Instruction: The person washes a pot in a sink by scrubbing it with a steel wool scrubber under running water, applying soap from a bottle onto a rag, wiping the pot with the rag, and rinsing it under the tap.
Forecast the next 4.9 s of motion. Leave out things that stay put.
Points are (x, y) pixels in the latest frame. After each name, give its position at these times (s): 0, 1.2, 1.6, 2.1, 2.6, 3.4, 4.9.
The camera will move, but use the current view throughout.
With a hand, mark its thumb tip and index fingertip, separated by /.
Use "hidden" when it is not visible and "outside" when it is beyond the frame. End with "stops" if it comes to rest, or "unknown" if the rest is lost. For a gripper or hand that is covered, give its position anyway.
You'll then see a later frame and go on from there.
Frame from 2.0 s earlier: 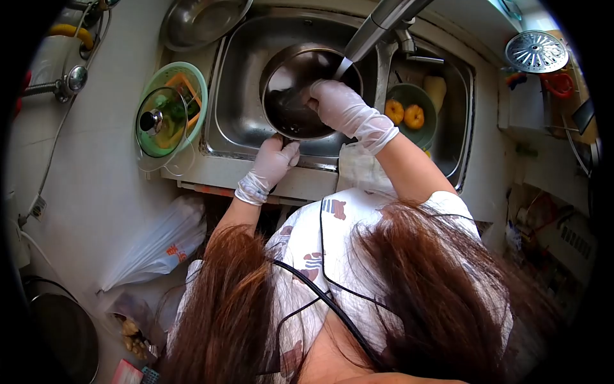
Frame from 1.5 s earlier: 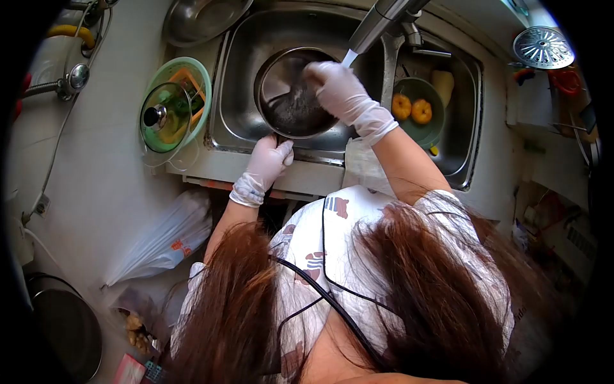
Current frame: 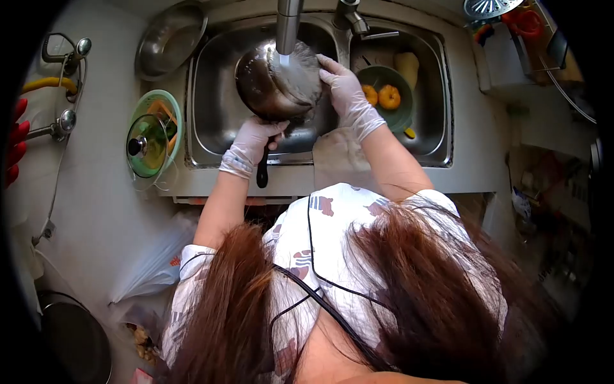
small steel pot with black handle: (278, 83) (262, 87) (258, 90) (251, 100) (244, 101) stops
orange rag: hidden (379, 108) (388, 64) (385, 41) (282, 104) (249, 103) (266, 88)
left hand: (285, 123)/(283, 123) (254, 113)/(259, 99) (247, 121)/(257, 114) (240, 129)/(247, 122) (257, 91)/(280, 87) (233, 74)/(254, 59) (235, 68)/(260, 66)
right hand: (321, 67)/(314, 58) (397, 105)/(387, 101) (402, 39)/(395, 39) (397, 18)/(390, 19) (314, 60)/(298, 66) (240, 117)/(244, 97) (265, 89)/(268, 73)

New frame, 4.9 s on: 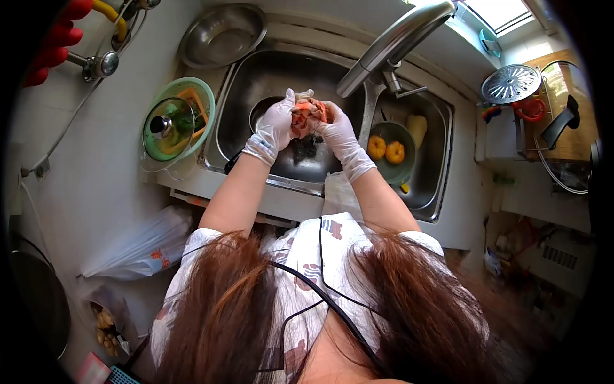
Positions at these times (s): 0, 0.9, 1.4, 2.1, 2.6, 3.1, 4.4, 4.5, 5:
orange rag: (308, 116) (286, 127) (291, 125) (349, 142) (332, 143) (383, 213) (388, 222) (389, 221) (385, 216)
green dish soap bottle: hidden outside outside outside (270, 42) (341, 202) (414, 235) (413, 235) (371, 218)
left hand: (288, 89)/(309, 96) (297, 61)/(326, 71) (308, 80)/(307, 75) outside (293, 74)/(269, 51) (317, 201)/(320, 179) (396, 192)/(404, 184) (394, 193)/(402, 184) (339, 183)/(362, 165)
right hand: (308, 117)/(312, 104) (313, 117)/(306, 118) (310, 94)/(292, 88) (376, 141)/(355, 129) (372, 129)/(331, 126) (373, 201)/(372, 178) (413, 201)/(397, 196) (413, 201)/(398, 194) (410, 200)/(390, 194)

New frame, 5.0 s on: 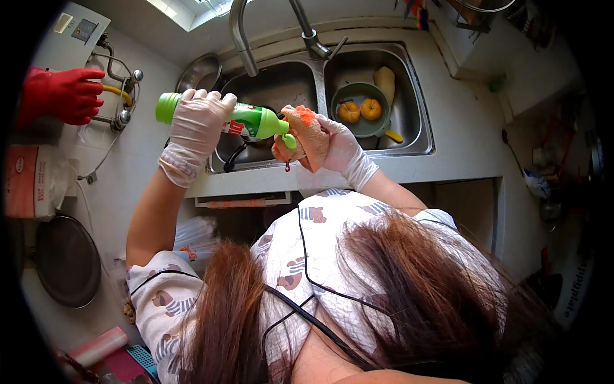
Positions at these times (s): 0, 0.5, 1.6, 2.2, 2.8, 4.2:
small steel pot with black handle: (248, 139) (248, 139) (248, 139) (248, 139) (256, 123) (257, 105)
orange rag: (303, 136) (292, 121) (274, 101) (279, 97) (311, 74) (271, 111)
green dish soap bottle: (225, 117) (236, 121) (179, 1) (171, 11) hidden hidden
metal faucet lever: (338, 49) (338, 49) (338, 49) (338, 49) (334, 46) (312, 45)
left hand: (218, 113)/(228, 98) (241, 143)/(236, 121) outside/(185, 0) (194, 44)/(190, 42) (254, 145)/(254, 149) (265, 137)/(270, 137)
right hand: (319, 113)/(295, 116) (304, 101)/(285, 104) (275, 101)/(279, 91) (284, 83)/(278, 85) (312, 62)/(310, 57) (265, 116)/(267, 116)

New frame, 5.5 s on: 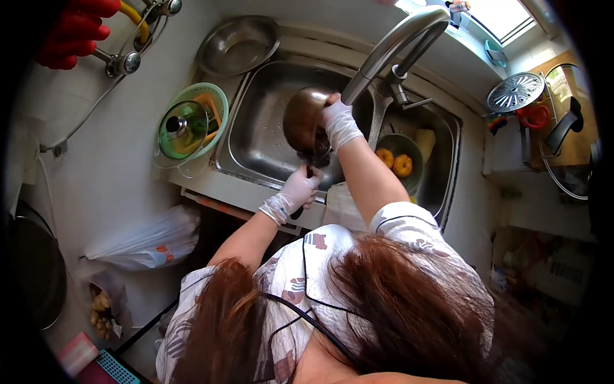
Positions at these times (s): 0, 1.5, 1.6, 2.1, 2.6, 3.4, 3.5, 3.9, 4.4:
small steel pot with black handle: (307, 120) (307, 124) (306, 117) (303, 119) (307, 142) (297, 116) (295, 117) (291, 123) (322, 148)
orange rag: (331, 101) (331, 125) (327, 140) (303, 121) (298, 111) (324, 132) (307, 121) (315, 141) (314, 112)
left hand: (322, 179)/(318, 175) (313, 163)/(317, 163) (300, 153)/(307, 152) (309, 164)/(314, 142) (303, 172)/(308, 151) (311, 157)/(314, 154) (315, 165)/(316, 165) (301, 165)/(307, 159) (313, 187)/(325, 178)
right hand: (325, 91)/(319, 93) (330, 102)/(314, 102) (337, 105)/(320, 105) (305, 139)/(299, 130) (297, 119)/(293, 110) (337, 121)/(327, 123) (321, 119)/(328, 105) (322, 130)/(313, 132) (320, 107)/(322, 118)

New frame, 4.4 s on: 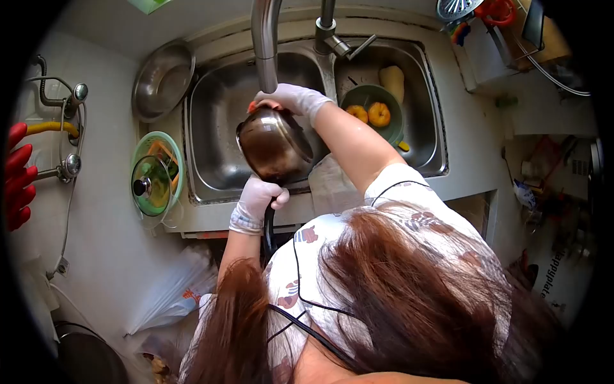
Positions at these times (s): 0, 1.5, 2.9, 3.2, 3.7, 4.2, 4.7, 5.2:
small steel pot with black handle: (274, 144) (238, 110) stops
orange rag: (261, 106) (318, 127) (306, 126) (306, 126) (306, 126) (286, 133) (273, 116) (288, 109)
green bowl with two yellow fruits: (371, 115) (401, 111) (473, 133) stops
black chopsticks: hidden hidden (331, 118) (247, 147) (262, 148) (261, 137) (281, 141) (273, 133)
left hand: (281, 190)/(290, 173) (330, 111)/(333, 100) (328, 121)/(339, 123) (257, 143)/(269, 142) (261, 148)/(271, 145) (261, 148)/(271, 149) (285, 147)/(286, 158) (277, 140)/(284, 148)
right hand: (257, 101)/(264, 111) (425, 133)/(423, 133) (340, 96)/(339, 104) (282, 125)/(274, 115) (271, 161)/(262, 155) (285, 132)/(284, 128) (275, 110)/(281, 108) (289, 101)/(288, 103)

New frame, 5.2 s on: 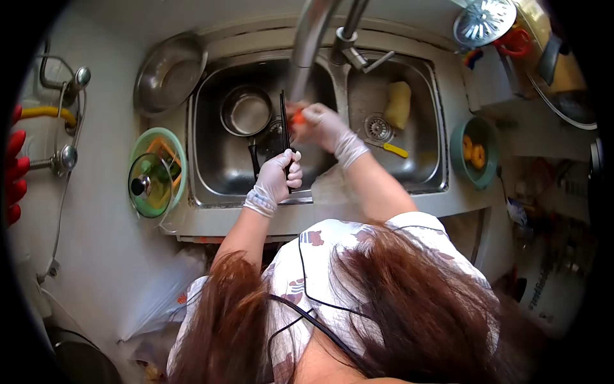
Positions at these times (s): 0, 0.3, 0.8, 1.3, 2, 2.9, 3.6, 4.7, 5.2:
orange rag: (298, 117) (289, 130) (286, 124) (305, 144) stops
black chopsticks: (286, 141) (314, 149) (310, 153) (303, 150) (291, 144) (295, 145) (323, 87) (411, 99) hidden
left hand: (288, 149)/(295, 158) (281, 138)/(284, 147) (283, 98)/(292, 99) (263, 79)/(263, 75) (287, 97)/(296, 104) (273, 107)/(289, 99) (307, 117)/(300, 120) (282, 118)/(294, 119) (278, 111)/(276, 124)
right hand: (304, 110)/(301, 112) (303, 131)/(312, 127) (306, 134)/(316, 131) (345, 116)/(343, 109) (292, 124)/(289, 111) (280, 101)/(276, 108) (317, 75)/(317, 78) (391, 116)/(396, 115) unknown

